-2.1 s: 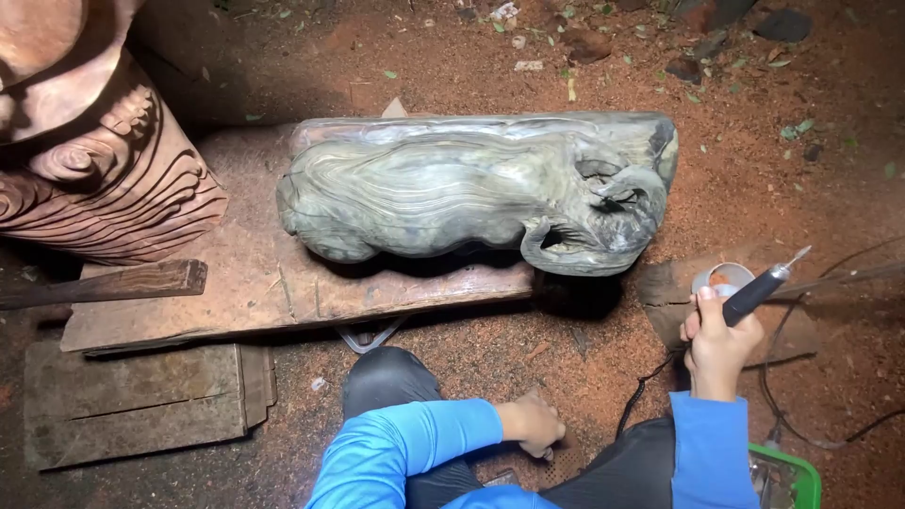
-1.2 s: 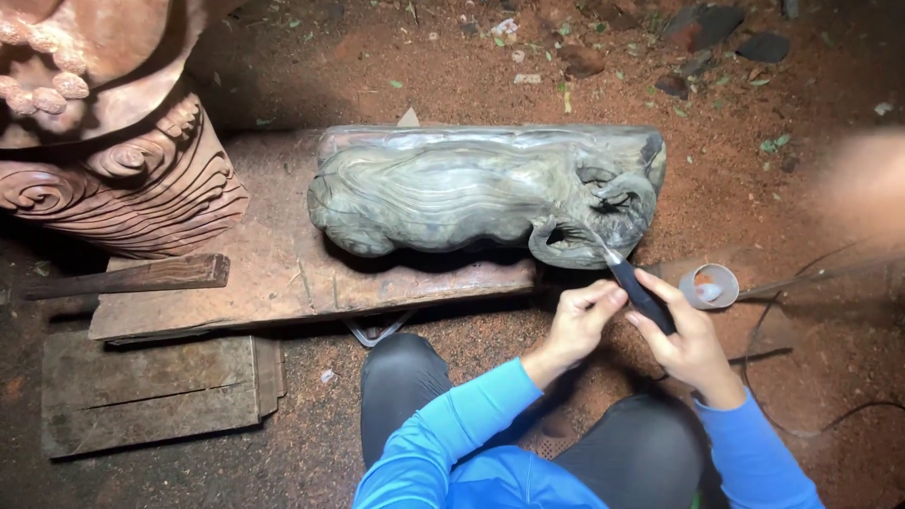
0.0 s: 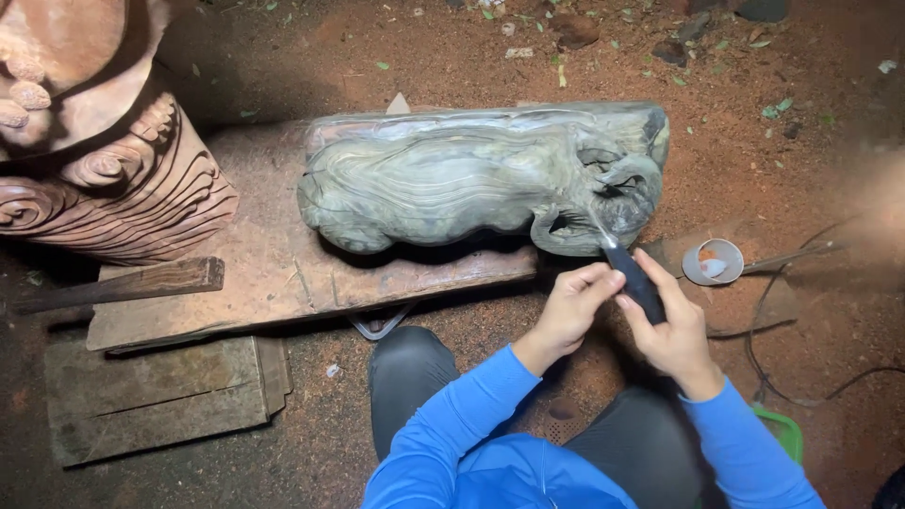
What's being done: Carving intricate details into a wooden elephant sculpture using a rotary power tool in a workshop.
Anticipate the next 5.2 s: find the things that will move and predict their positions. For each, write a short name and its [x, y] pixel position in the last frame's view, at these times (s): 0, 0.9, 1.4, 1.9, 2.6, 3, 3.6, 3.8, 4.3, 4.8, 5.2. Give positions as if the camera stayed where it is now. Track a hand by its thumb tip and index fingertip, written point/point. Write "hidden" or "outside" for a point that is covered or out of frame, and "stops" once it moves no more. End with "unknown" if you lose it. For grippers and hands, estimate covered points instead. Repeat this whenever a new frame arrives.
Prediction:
black rotary carving tool: [632, 277] [726, 306] [758, 308] [664, 260] [664, 244] [662, 241] [663, 240] [662, 242] [677, 297] [690, 323] [673, 358]
left hand: [618, 274]/[624, 281] [562, 419]/[564, 396] [684, 314]/[697, 291] [656, 224]/[671, 225] [652, 205]/[664, 209] [650, 204]/[662, 209] [653, 204]/[663, 209] [654, 202]/[664, 208] [676, 275]/[700, 272] [691, 323]/[717, 308] [662, 343]/[681, 334]
right hand: [621, 297]/[638, 249] [683, 308]/[681, 315] [728, 342]/[759, 289] [651, 292]/[658, 235] [652, 274]/[657, 216] [652, 272]/[654, 213] [652, 272]/[660, 211] [652, 272]/[659, 212] [653, 335]/[674, 278] [661, 354]/[701, 310] [658, 387]/[691, 344]

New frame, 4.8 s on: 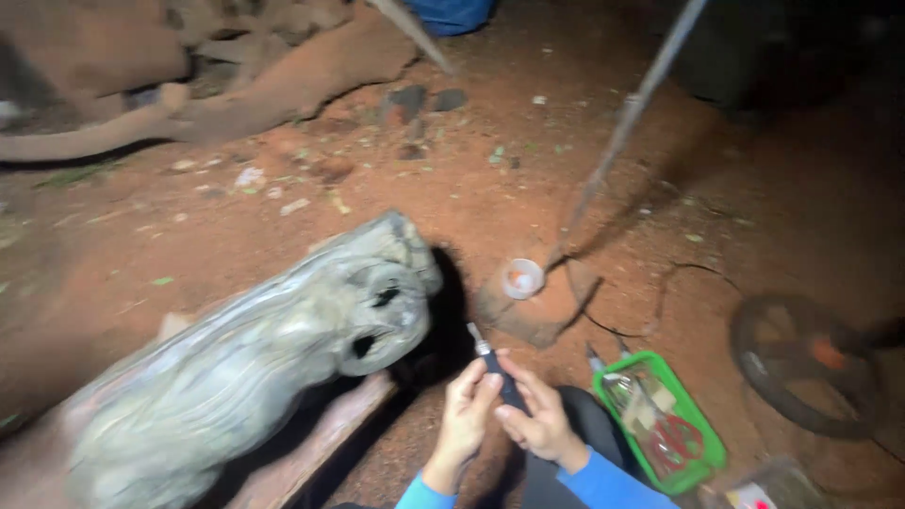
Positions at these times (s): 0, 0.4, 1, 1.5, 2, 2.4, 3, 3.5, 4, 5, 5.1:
black rotary carving tool: [501, 379] [508, 417] [487, 405] [452, 392] [428, 369] [421, 368] [423, 364] [425, 364] stops
left hand: [496, 383]/[505, 355] [493, 412]/[506, 389] [472, 397]/[484, 379] [428, 384]/[449, 369] [402, 352]/[411, 340] [403, 348]/[414, 339] [403, 345]/[416, 337] [404, 345]/[417, 338] [406, 345]/[419, 338] [412, 356]/[420, 328] [405, 352]/[413, 326]
right hand: [504, 416]/[503, 361] [515, 450]/[506, 399] [492, 439]/[479, 381] [465, 422]/[446, 372] [438, 396]/[412, 346] [430, 393]/[408, 340] [436, 390]/[415, 337] [434, 392]/[415, 339] [434, 390]/[412, 338] [454, 374]/[413, 353] [439, 378]/[405, 362]

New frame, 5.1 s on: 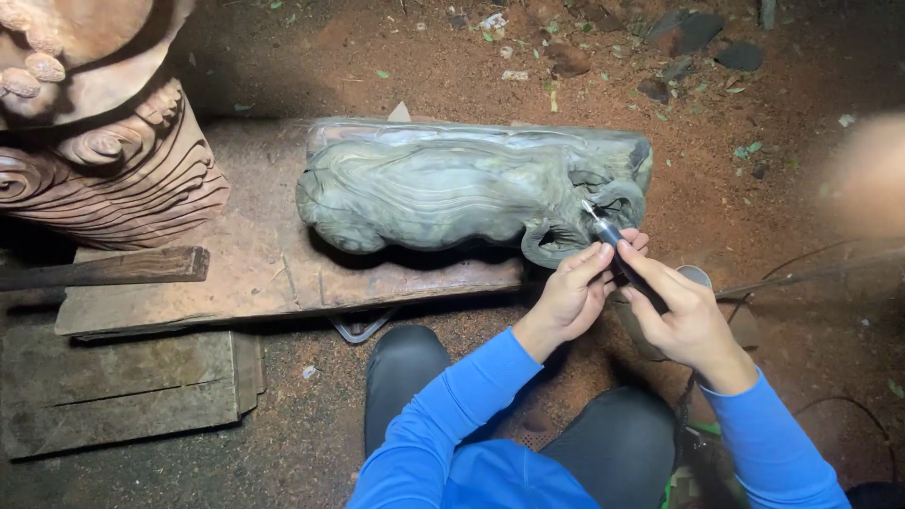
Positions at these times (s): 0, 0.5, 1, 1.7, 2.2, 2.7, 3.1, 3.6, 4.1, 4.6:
black rotary carving tool: [628, 263] [637, 271] [608, 275] [613, 269] [608, 270] [612, 266] [617, 267] [610, 264] [604, 265] [613, 270]
left hand: [609, 242]/[631, 226] [619, 246]/[637, 231] [604, 248]/[622, 247] [610, 245]/[625, 243] [611, 241]/[625, 237] [615, 244]/[627, 243] [621, 246]/[633, 243] [613, 238]/[625, 238] [609, 243]/[625, 257] [617, 245]/[631, 262]
right hand: [624, 288]/[614, 251] [631, 293]/[630, 253] [592, 301]/[615, 254] [597, 295]/[623, 249] [592, 298]/[616, 250] [596, 293]/[623, 244] [598, 294]/[630, 247] [594, 291]/[620, 242] [587, 298]/[612, 255] [590, 291]/[621, 251]

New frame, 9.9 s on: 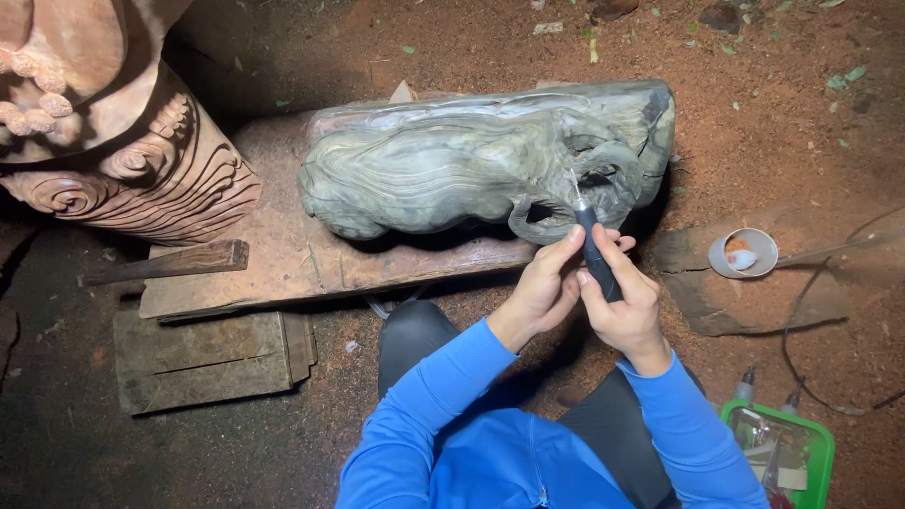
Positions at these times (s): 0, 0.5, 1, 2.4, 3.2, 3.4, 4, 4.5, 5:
black rotary carving tool: [595, 249] [606, 251] [599, 251] [612, 244] [602, 249] [585, 252] [603, 249] [601, 247] [625, 266]
left hand: [583, 217]/[608, 233] [596, 221]/[618, 237] [591, 220]/[616, 235] [608, 240]/[621, 228] [602, 246]/[613, 229] [583, 244]/[599, 230] [600, 240]/[613, 228] [604, 237]/[615, 225] [621, 262]/[633, 251]
right hand: [581, 273]/[594, 231] [591, 271]/[611, 230] [584, 271]/[600, 233] [600, 266]/[624, 220] [593, 273]/[615, 228] [573, 277]/[589, 234] [592, 281]/[613, 239] [590, 278]/[612, 234] [606, 291]/[649, 248]

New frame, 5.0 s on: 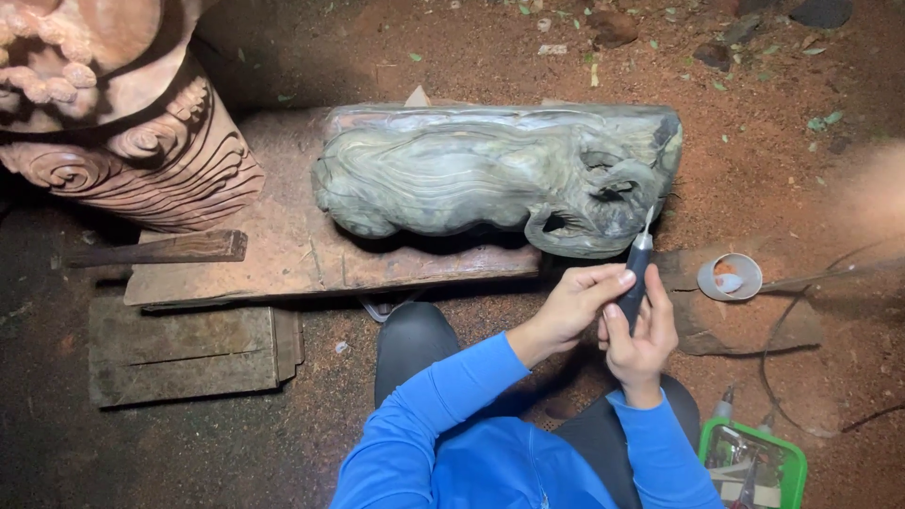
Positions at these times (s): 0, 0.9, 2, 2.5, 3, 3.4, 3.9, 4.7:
black rotary carving tool: [635, 280] [489, 319] [505, 309] [569, 351] [613, 329] [607, 270] [609, 262] [624, 262]
left hand: [633, 275]/[643, 267] [502, 295]/[511, 279] [507, 293]/[516, 283] [527, 349]/[551, 327] [612, 323]/[631, 313] [594, 247]/[628, 252] [601, 241]/[633, 251] [616, 239]/[649, 252]
right hand: [614, 304]/[658, 264] [473, 337]/[515, 284] [492, 332]/[526, 280] [536, 374]/[532, 364] [598, 360]/[619, 310] [595, 303]/[616, 242] [594, 297]/[618, 240] [610, 296]/[633, 240]

